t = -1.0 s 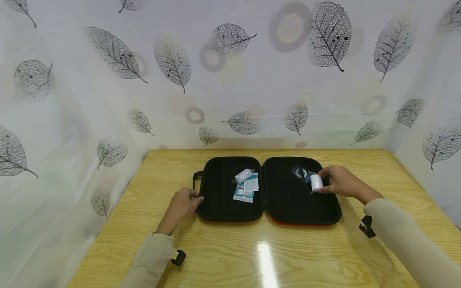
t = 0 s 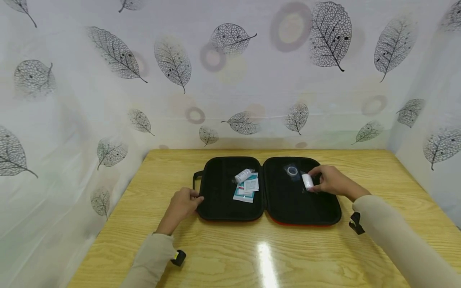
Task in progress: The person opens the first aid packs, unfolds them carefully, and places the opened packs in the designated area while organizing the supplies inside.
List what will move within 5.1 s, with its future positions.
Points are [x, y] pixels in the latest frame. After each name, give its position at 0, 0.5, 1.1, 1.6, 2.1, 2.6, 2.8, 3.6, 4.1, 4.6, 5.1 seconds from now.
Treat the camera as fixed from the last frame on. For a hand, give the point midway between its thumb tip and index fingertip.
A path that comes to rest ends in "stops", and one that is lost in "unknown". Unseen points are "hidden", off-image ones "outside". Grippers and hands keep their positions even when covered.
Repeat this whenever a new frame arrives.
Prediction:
right hand: [309, 183] [307, 183] [308, 183] [307, 184] [304, 182] [307, 183] [306, 184] [301, 176] [280, 177] [257, 180] [250, 177]

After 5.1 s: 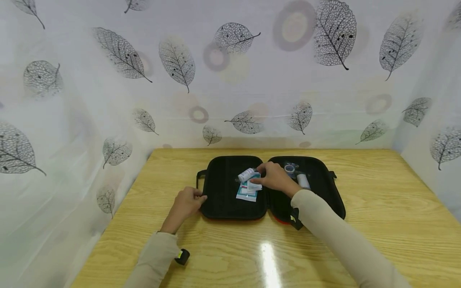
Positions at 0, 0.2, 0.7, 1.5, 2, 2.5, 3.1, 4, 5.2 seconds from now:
bandage roll with printed label: [246, 174] [246, 174] [245, 175] [241, 174] [241, 174] [240, 174] [237, 176] [237, 176] [283, 169]
right hand: [253, 176] [253, 175] [251, 179] [244, 174] [243, 172] [241, 172] [239, 176] [237, 176] [284, 169]

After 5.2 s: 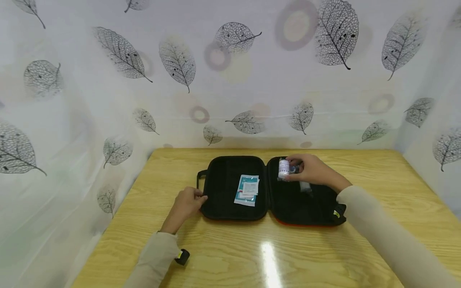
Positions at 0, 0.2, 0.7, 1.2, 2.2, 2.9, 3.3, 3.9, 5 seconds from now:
bandage roll with printed label: [284, 169] [295, 171] [320, 181] [325, 192] [318, 198] [319, 199] [311, 199] stops
right hand: [285, 169] [297, 170] [321, 181] [326, 191] [318, 200] [323, 201] [319, 201] [325, 195] [337, 195]

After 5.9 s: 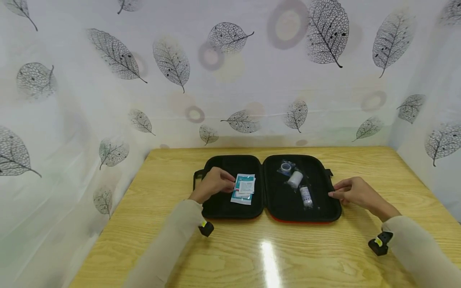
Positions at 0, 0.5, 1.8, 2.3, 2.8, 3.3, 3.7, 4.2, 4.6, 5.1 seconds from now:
small white square sachet: [246, 187] [247, 187] [250, 191] [242, 181] [223, 171] [213, 168] [217, 171] [217, 172] [220, 172] [226, 173]
left hand: [235, 184] [242, 184] [245, 187] [235, 176] [216, 167] [206, 163] [211, 165] [212, 166] [213, 166] [219, 168]

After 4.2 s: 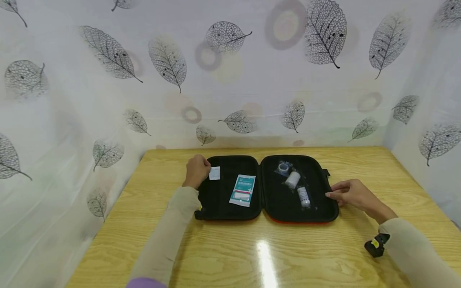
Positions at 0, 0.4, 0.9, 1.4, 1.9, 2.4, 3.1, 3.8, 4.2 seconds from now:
small white square sachet: [215, 173] [217, 173] [224, 173] stops
left hand: [209, 167] [211, 167] [217, 169] [217, 167] [230, 175] [238, 186] [241, 190] stops

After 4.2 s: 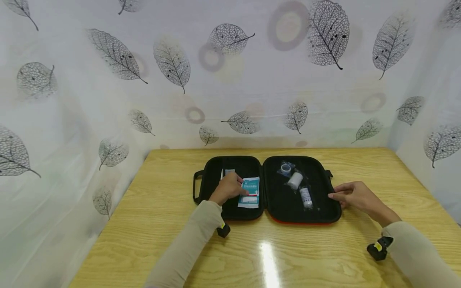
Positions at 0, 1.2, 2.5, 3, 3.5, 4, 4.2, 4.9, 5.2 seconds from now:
teal and white flat packet: [249, 193] [245, 192] [214, 186] [204, 183] [204, 183] [208, 185] [211, 184] [219, 185] [224, 185]
left hand: [246, 189] [238, 177] [198, 186] [189, 185] [190, 187] [194, 187] [197, 186] [207, 186] [212, 186]

